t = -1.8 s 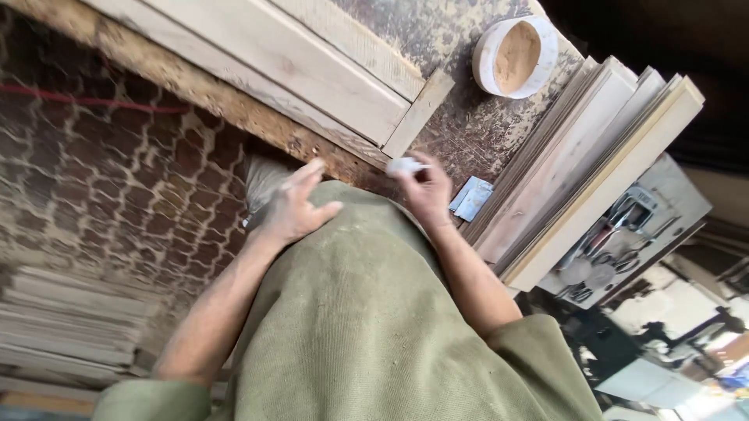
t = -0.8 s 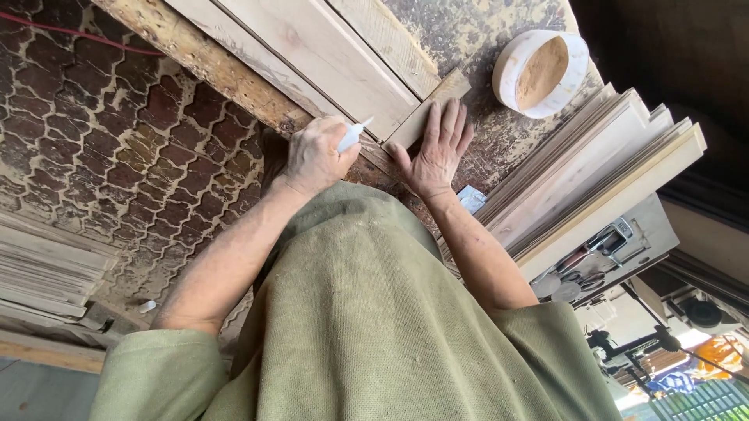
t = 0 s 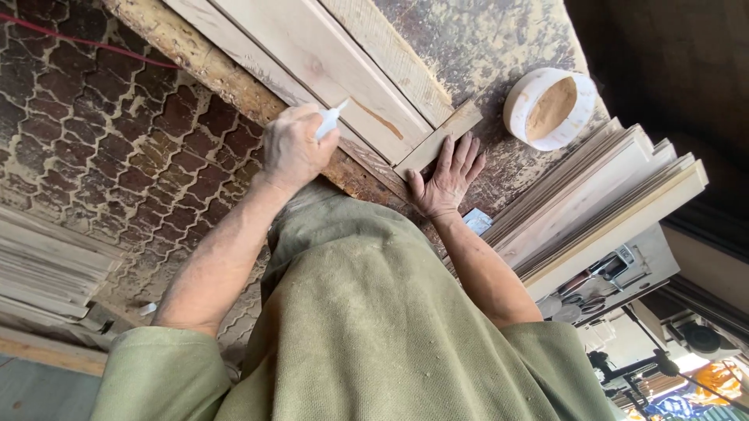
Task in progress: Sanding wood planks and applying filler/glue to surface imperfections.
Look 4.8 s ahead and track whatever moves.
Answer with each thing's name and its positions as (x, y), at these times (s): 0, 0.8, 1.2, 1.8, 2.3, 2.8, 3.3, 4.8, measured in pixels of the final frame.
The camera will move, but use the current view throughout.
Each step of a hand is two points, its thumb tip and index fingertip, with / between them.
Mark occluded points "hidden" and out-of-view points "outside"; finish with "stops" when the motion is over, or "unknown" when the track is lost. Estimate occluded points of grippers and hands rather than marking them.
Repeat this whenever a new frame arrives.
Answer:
small white glue bottle: (328, 120) (301, 100) (287, 88) (239, 48) (205, 10) outside outside (347, 211)
left hand: (333, 126)/(323, 132) (304, 105)/(295, 109) (291, 91)/(282, 103) (246, 55)/(238, 64) (210, 18)/(201, 24) outside outside (361, 216)/(351, 204)
right hand: (408, 171)/(451, 136) (409, 170)/(453, 135) (412, 172)/(456, 135) (417, 176)/(459, 140) (420, 180)/(464, 144) (421, 181)/(464, 146) (421, 182)/(464, 147) (578, 140)/(568, 152)

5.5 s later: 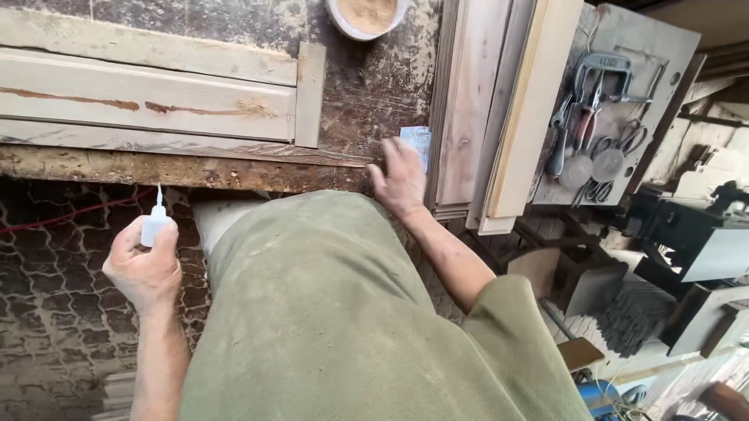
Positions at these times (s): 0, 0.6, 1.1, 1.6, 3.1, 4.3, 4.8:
small white glue bottle: (156, 226) (92, 154) outside outside hidden outside outside
folded light blue sandpaper: (415, 145) (390, 121) (192, 74) (114, 66) outside outside (5, 66)
left hand: (170, 218)/(161, 216) (105, 150)/(99, 147) outside outside unknown
right hand: (369, 166)/(385, 141) (395, 141)/(391, 119) (195, 100)/(178, 64) (122, 95)/(82, 54) outside outside (36, 89)/(33, 85)

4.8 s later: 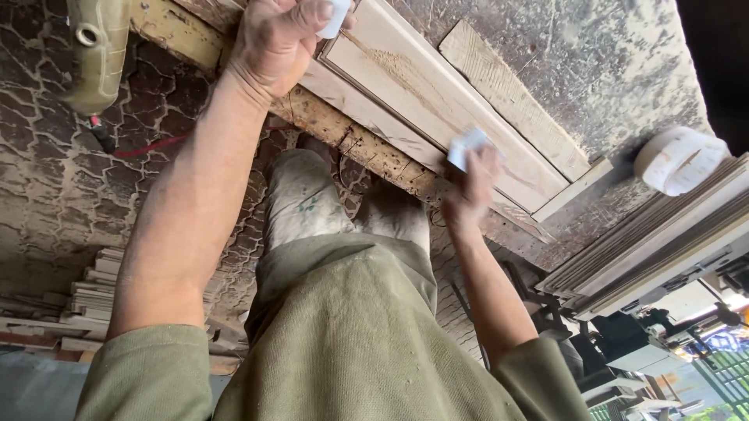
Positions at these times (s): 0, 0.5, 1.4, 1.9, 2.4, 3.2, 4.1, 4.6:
small white glue bottle: (334, 16) outside (277, 92) (278, 90) (323, 86) (361, 129) (221, 110) (226, 107)
folded light blue sandpaper: (470, 149) (362, 93) (421, 145) (421, 143) (440, 154) (441, 164) stops
left hand: (330, 12)/outside outside/(329, 9) (293, 90)/(278, 102) (293, 91)/(278, 99) (330, 107)/(323, 72) (374, 139)/(364, 119) (238, 132)/(191, 108) (247, 130)/(195, 103)
right hand: (455, 157)/(454, 151) (353, 116)/(337, 86) (416, 155)/(398, 137) (414, 157)/(398, 137) (447, 188)/(464, 157) (700, 176)/(702, 174) (327, 60)/(319, 59) (332, 121)/(309, 60)

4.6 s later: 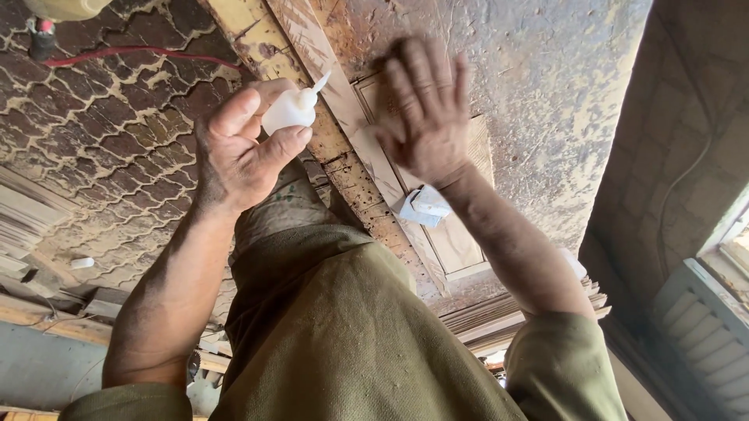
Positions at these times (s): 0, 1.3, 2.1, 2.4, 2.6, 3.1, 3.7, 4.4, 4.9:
small white glue bottle: (290, 110) (342, 115) (361, 126) (370, 135) (343, 137) (343, 146) (411, 252) (469, 294) (472, 289)
folded light blue sandpaper: (424, 207) (446, 198) (424, 188) (429, 190) (430, 173) (404, 173) (411, 199) (469, 281) (469, 280)
pale beveled wood plank with a crack: (447, 232) (447, 232) (447, 232) (447, 232) (447, 232) (447, 232) (448, 205) (448, 197) (448, 197)
left hand: (297, 138)/(262, 98) (356, 121)/(338, 118) (370, 132)/(356, 131) (375, 142)/(359, 146) (354, 146)/(345, 150) (347, 159)/(344, 139) (413, 262)/(415, 242) (470, 299)/(464, 295) (474, 294)/(464, 291)
right hand: (360, 136)/(373, 70) (378, 207)/(384, 178) (400, 213)/(420, 187) (425, 208)/(443, 187) (426, 183)/(437, 162) (414, 201)/(431, 179) (395, 216)/(432, 213) (470, 294)/(485, 289) (469, 293)/(485, 287)

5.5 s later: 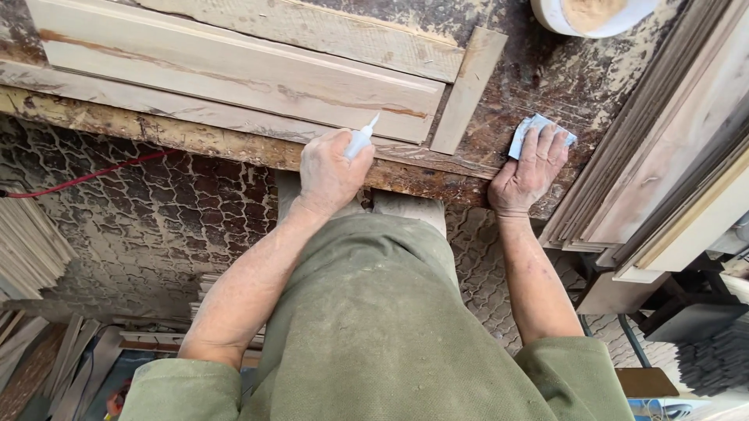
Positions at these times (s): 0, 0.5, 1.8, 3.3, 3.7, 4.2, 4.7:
small white glue bottle: (358, 141) (258, 136) (122, 122) (141, 119) (253, 166) (230, 217) (199, 229)
folded light blue sandpaper: (538, 137) (520, 136) (508, 129) (511, 132) (476, 147) (466, 217) (466, 217)
left hand: (365, 145)/(352, 157) (266, 139)/(254, 159) (129, 121)/(124, 128) (153, 118)/(155, 137) (263, 175)/(253, 171) (236, 217)/(238, 228) (207, 231)/(212, 240)
right hand: (519, 158)/(534, 126) (512, 159)/(527, 126) (517, 152)/(540, 116) (515, 152)/(537, 116) (473, 132)/(514, 105) outside (294, 88)/(297, 76)

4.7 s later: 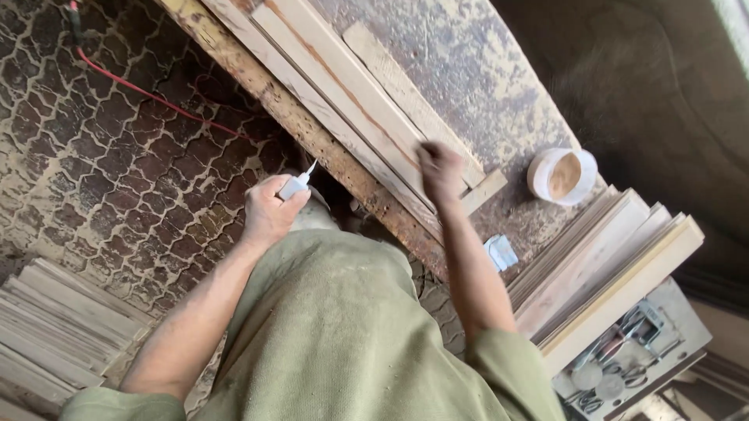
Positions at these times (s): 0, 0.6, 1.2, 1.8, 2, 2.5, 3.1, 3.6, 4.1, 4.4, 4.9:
small white glue bottle: (295, 186) (322, 171) outside outside outside outside outside (316, 23) (459, 229) (475, 223) (506, 227)
folded light blue sandpaper: (501, 253) (467, 196) (438, 149) (395, 104) (401, 110) (332, 48) (305, 49) (514, 282) (508, 252) stops
left hand: (302, 191)/(293, 200) (321, 175)/(314, 174) outside outside outside outside outside (311, 35)/(293, 33) (453, 233)/(466, 228) (387, 176)/(391, 161) outside
right hand: (418, 149)/(420, 145) (501, 245)/(513, 237) (418, 154)/(435, 143) (381, 126)/(380, 95) (390, 118)/(400, 101) (312, 74)/(309, 31) (294, 76)/(284, 30) (504, 285)/(524, 275) (433, 219)/(433, 218) (466, 214)/(478, 219) (456, 217)/(480, 235)

